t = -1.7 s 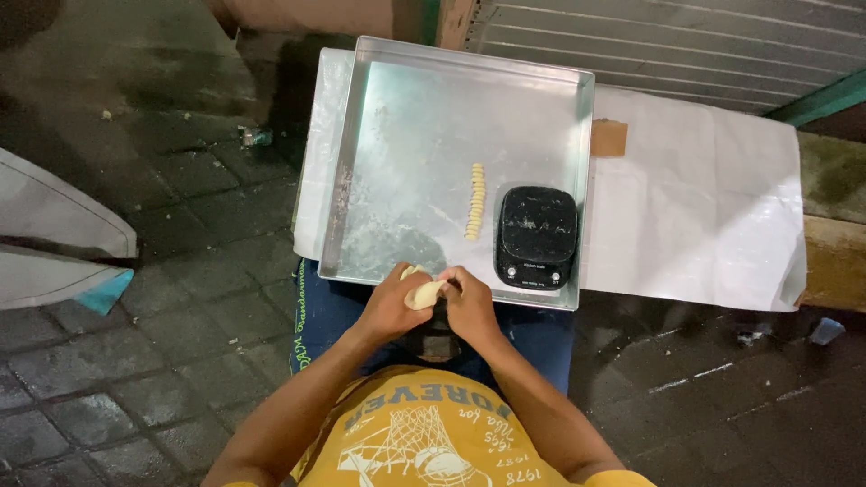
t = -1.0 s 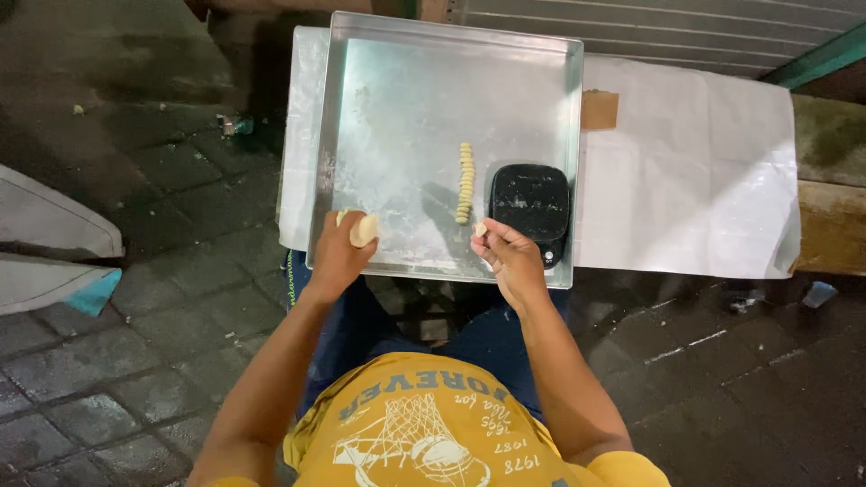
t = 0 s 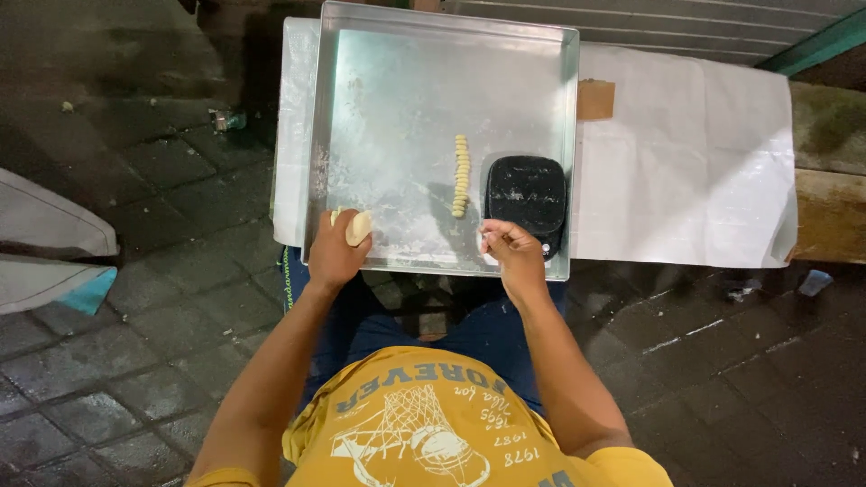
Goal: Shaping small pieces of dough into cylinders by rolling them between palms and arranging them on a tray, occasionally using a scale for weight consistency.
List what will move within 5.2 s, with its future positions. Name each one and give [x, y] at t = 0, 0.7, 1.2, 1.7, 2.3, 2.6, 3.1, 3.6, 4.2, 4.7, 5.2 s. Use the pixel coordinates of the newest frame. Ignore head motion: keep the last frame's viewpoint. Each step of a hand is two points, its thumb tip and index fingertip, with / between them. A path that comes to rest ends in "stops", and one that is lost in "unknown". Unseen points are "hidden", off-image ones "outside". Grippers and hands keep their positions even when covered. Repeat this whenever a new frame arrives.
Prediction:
small piece of yellow dough: [484, 243] [523, 211] [523, 211] [523, 213] [523, 216] [526, 215] [469, 271] [446, 288] [447, 284] hidden hidden
left hand: [368, 238]/[355, 216] [368, 239]/[355, 215] [368, 239]/[354, 216] [367, 239]/[355, 216] [369, 238]/[354, 212] [368, 235]/[351, 207] [370, 236]/[354, 200] [358, 214]/[352, 213] [334, 206]/[341, 213] [439, 279]/[445, 281] [446, 283]/[454, 281]
right hand: [491, 231]/[486, 225] [547, 210]/[542, 200] [536, 213]/[531, 205] [545, 222]/[531, 217] [521, 222]/[527, 217] [523, 220]/[528, 217] [462, 277]/[465, 271] [448, 294]/[443, 289] [452, 291]/[444, 287] [444, 282]/[438, 277] [454, 281]/[448, 277]

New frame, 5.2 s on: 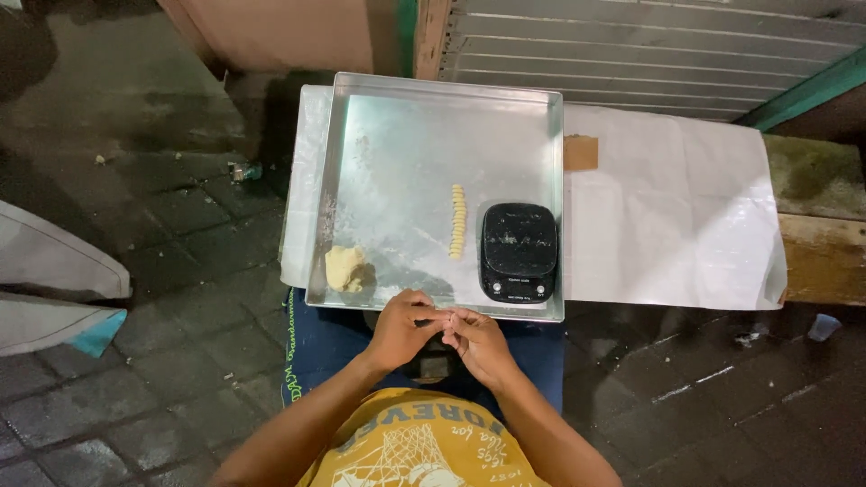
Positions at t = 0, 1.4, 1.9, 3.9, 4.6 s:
left hand: [444, 316]/[452, 314] [437, 303]/[444, 314] [441, 316]/[443, 331] [404, 268]/[471, 274] [419, 274]/[485, 287]
right hand: [453, 316]/[446, 313] [439, 312]/[441, 296] [437, 324]/[431, 309] [395, 396]/[401, 302] [418, 363]/[433, 268]

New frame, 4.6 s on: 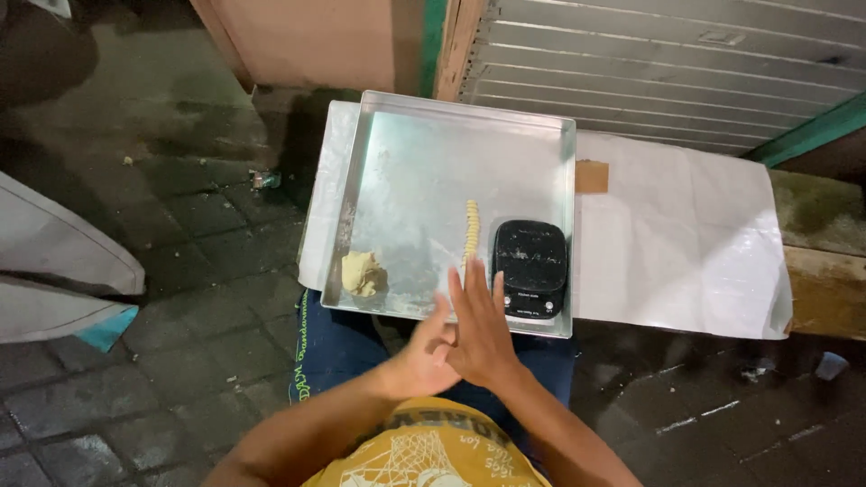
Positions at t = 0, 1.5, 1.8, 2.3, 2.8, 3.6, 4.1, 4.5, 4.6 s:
left hand: [429, 286]/[493, 301] [414, 270]/[473, 283] [421, 295]/[480, 290] [415, 290]/[486, 293] [424, 285]/[488, 290] [415, 272]/[474, 286] [406, 265]/[466, 273] [480, 342]/[499, 317] [411, 267]/[473, 274]
right hand: [426, 373]/[444, 280] [413, 372]/[434, 290] [391, 407]/[403, 297] [397, 393]/[408, 293] [387, 391]/[399, 295] [419, 357]/[445, 276] [410, 376]/[430, 295] [395, 419]/[399, 307] [416, 380]/[426, 290]

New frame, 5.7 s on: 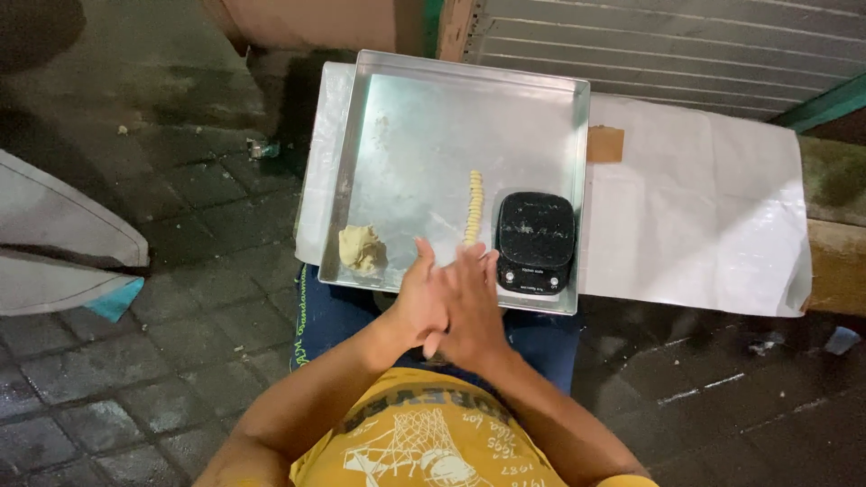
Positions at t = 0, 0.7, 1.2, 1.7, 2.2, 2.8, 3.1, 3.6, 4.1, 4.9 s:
left hand: [414, 242]/[483, 248] [443, 261]/[499, 269] [435, 275]/[480, 270] [430, 245]/[494, 257] [422, 249]/[487, 255] [431, 256]/[496, 273] [437, 254]/[501, 268] [436, 322]/[494, 272] [422, 289]/[474, 254] [418, 242]/[483, 248]
right hand: [423, 359]/[433, 267] [420, 350]/[447, 242] [424, 335]/[450, 244] [421, 337]/[457, 247] [423, 344]/[449, 255] [435, 325]/[458, 244] [398, 396]/[405, 282] [402, 375]/[409, 272] [418, 318]/[434, 247] [416, 385]/[407, 289]

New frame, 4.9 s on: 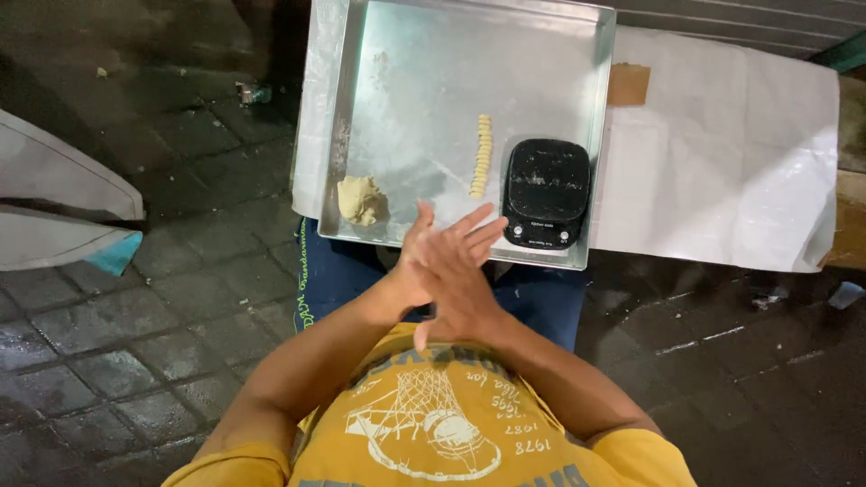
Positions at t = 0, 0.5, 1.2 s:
right hand: [417, 349]/[407, 251] [401, 359]/[392, 261] [420, 320]/[426, 226]

